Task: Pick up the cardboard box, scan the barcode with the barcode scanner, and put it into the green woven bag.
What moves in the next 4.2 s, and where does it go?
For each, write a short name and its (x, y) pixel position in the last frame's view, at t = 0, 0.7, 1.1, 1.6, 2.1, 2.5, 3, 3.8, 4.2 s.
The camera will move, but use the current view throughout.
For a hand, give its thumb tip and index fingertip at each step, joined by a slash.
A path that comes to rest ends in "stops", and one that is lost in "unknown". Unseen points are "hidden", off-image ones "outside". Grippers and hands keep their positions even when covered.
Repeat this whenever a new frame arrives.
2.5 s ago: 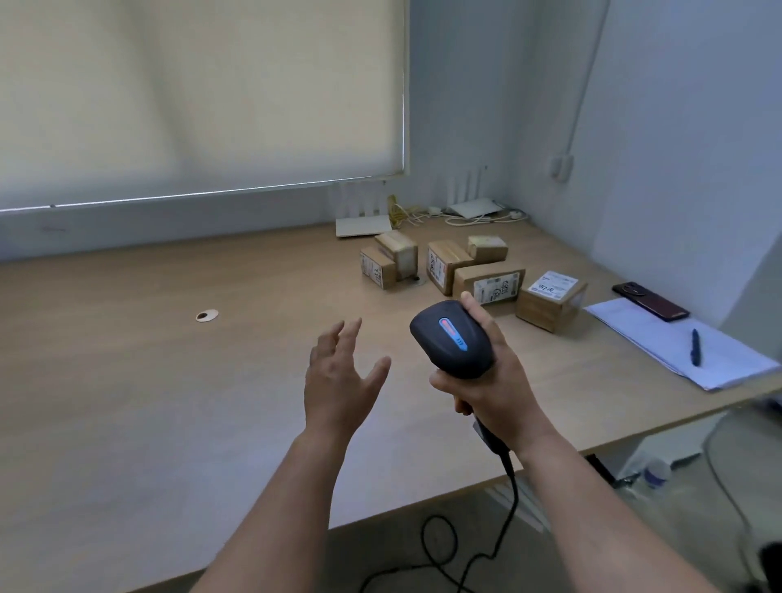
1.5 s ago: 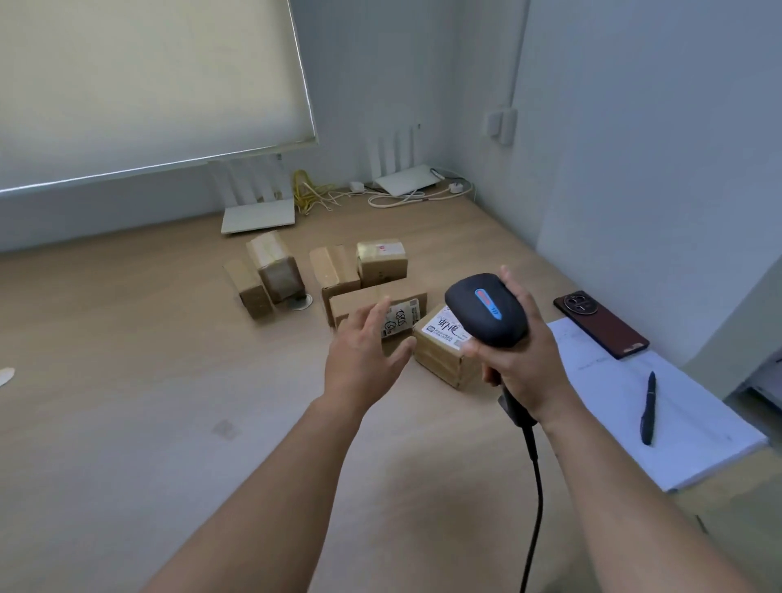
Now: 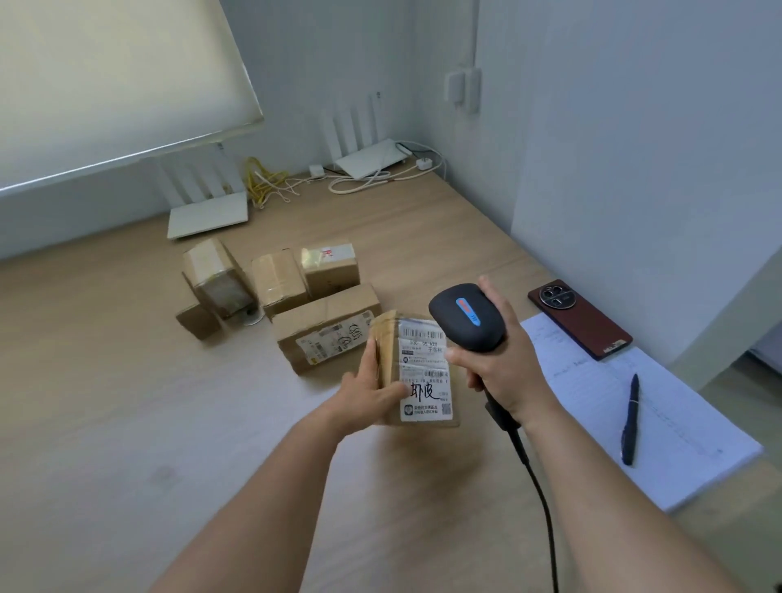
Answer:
black barcode scanner: (469, 320) (199, 442) (87, 516) (41, 551) outside outside hidden hidden hidden
wide taped cardboard box with white label: (415, 369) (149, 384) (67, 419) (49, 429) outside outside outside hidden hidden
left hand: (417, 387)/(374, 329) (146, 434)/(84, 376) (46, 483)/outside (21, 499)/outside outside outside unknown
right hand: (445, 352)/(476, 274) (176, 508)/(192, 381) outside/(89, 448) outside/(32, 482) outside outside unknown

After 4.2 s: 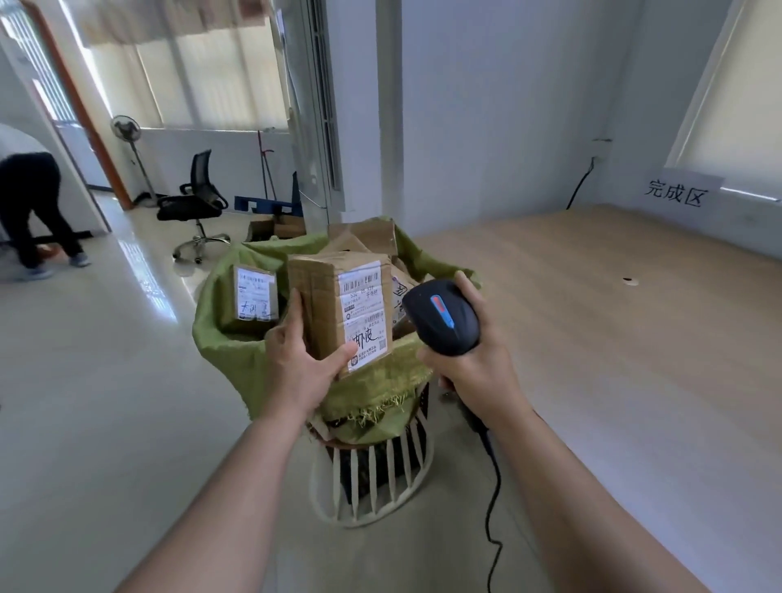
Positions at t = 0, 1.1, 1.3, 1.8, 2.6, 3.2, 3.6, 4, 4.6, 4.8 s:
black barcode scanner: (442, 319) (331, 261) (341, 268) (433, 309) outside hidden hidden hidden hidden hidden
wide taped cardboard box with white label: (342, 311) (265, 297) (250, 301) (250, 301) hidden hidden hidden hidden hidden hidden
left hand: (353, 338)/(291, 284) (265, 285)/(240, 263) (287, 275)/(271, 249) (372, 311)/(357, 272) outside outside unknown
right hand: (415, 357)/(452, 273) (313, 287)/(338, 232) (322, 293)/(349, 239) (406, 337)/(449, 275) outside unknown

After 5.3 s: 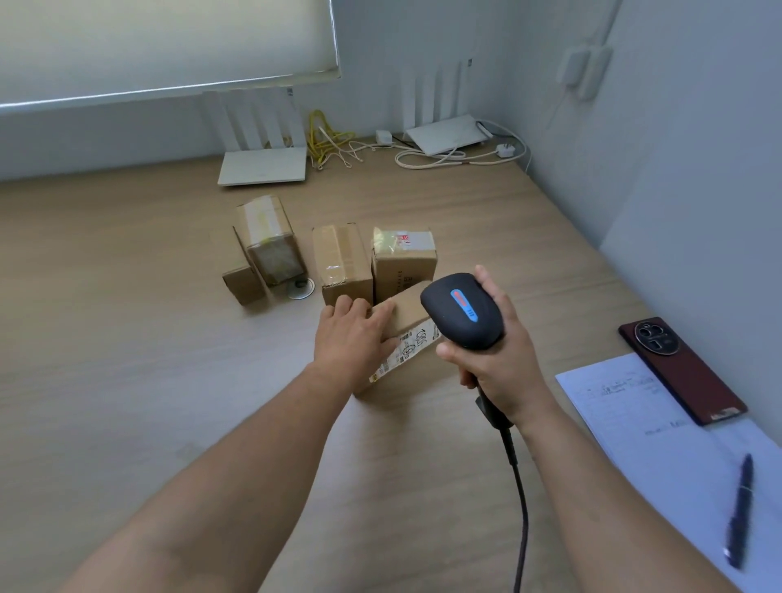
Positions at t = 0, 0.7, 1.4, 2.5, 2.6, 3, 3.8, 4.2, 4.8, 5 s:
black barcode scanner: (463, 313) (343, 359) (109, 441) outside outside outside hidden hidden hidden hidden
long cardboard box with white label: (401, 333) (263, 429) (31, 412) outside outside outside hidden hidden hidden hidden
left hand: (401, 331)/(390, 290) (261, 456)/(263, 371) (20, 448)/outside outside outside outside unknown
right hand: (440, 349)/(472, 266) (322, 403)/(347, 297) (104, 505)/(86, 365) outside outside outside unknown

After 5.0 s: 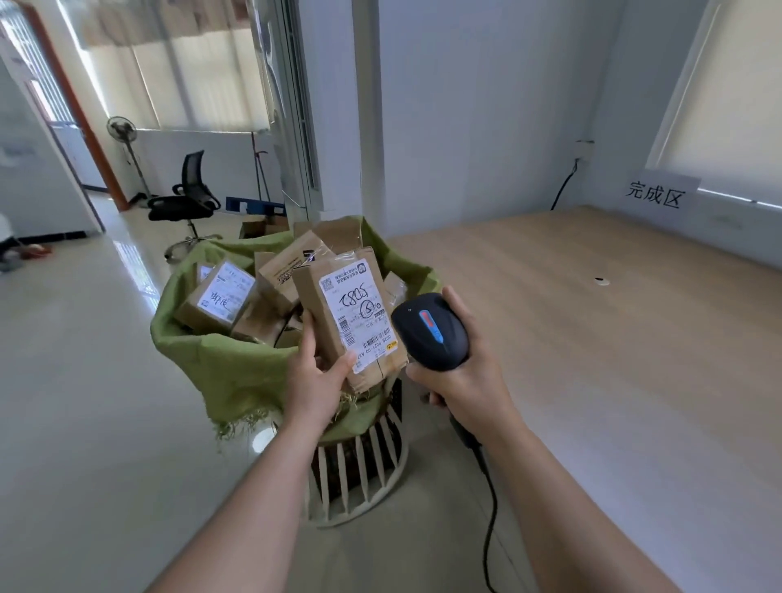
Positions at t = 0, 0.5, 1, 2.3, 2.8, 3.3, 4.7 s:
black barcode scanner: (431, 334) (400, 236) (327, 210) (493, 327) outside outside hidden
long cardboard box with white label: (351, 319) (320, 202) (235, 180) (250, 235) hidden hidden hidden
left hand: (356, 349)/(309, 301) (321, 234)/(282, 192) (241, 208)/(212, 169) (418, 313)/(413, 271) (613, 453)/(599, 374) outside unknown
right hand: (405, 372)/(439, 288) (380, 269)/(405, 201) (313, 237)/(334, 179) (456, 355)/(516, 288) (699, 569)/outside unknown

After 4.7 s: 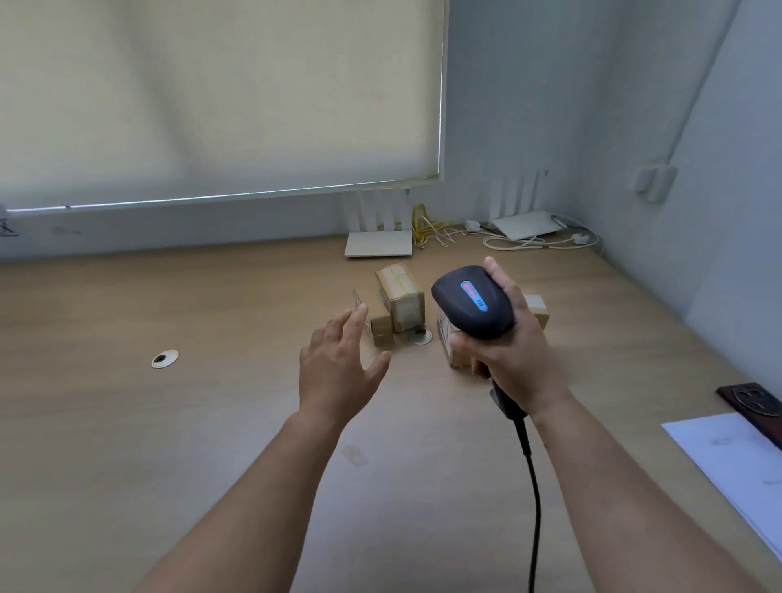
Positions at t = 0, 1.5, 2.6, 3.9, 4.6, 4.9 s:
black barcode scanner: (474, 304) (404, 315) (385, 347) (364, 383) (337, 377) (324, 378)
small slim cardboard box with white label: (374, 317) (374, 317) (349, 385) (310, 417) (280, 375) (273, 371)
left hand: (385, 347)/(358, 298) (359, 340)/(350, 319) (340, 398)/(329, 374) (308, 428)/(295, 399) (280, 403)/(247, 362) (270, 401)/(241, 359)
right hand: (451, 340)/(484, 258) (392, 338)/(408, 286) (373, 376)/(388, 314) (353, 421)/(364, 343) (317, 418)/(339, 341) (303, 422)/(323, 343)

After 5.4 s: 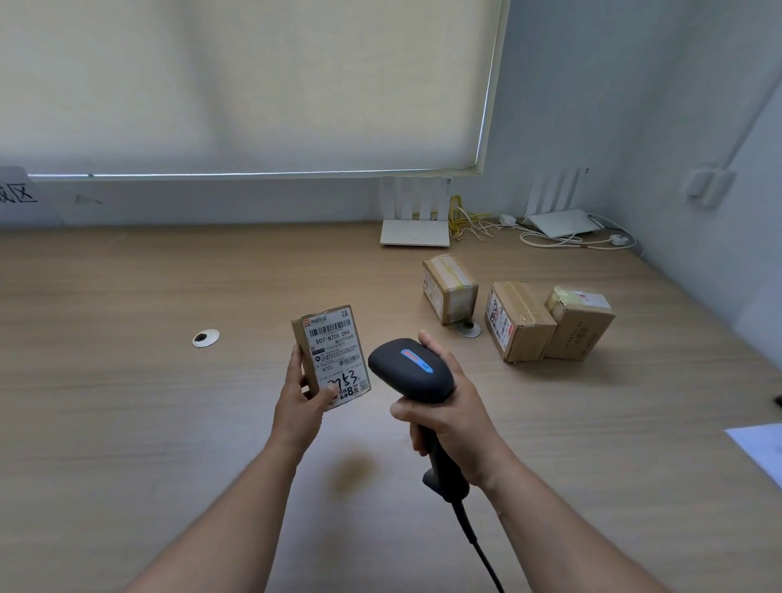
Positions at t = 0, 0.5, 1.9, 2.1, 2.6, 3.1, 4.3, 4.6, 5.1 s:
black barcode scanner: (413, 372) (366, 396) hidden hidden hidden hidden outside outside (389, 526)
small slim cardboard box with white label: (332, 357) (282, 385) hidden hidden hidden hidden hidden hidden hidden
left hand: (331, 388)/(300, 343) (299, 412)/(258, 361) outside unknown
right hand: (391, 418)/(410, 333) (344, 445)/(368, 347) unknown

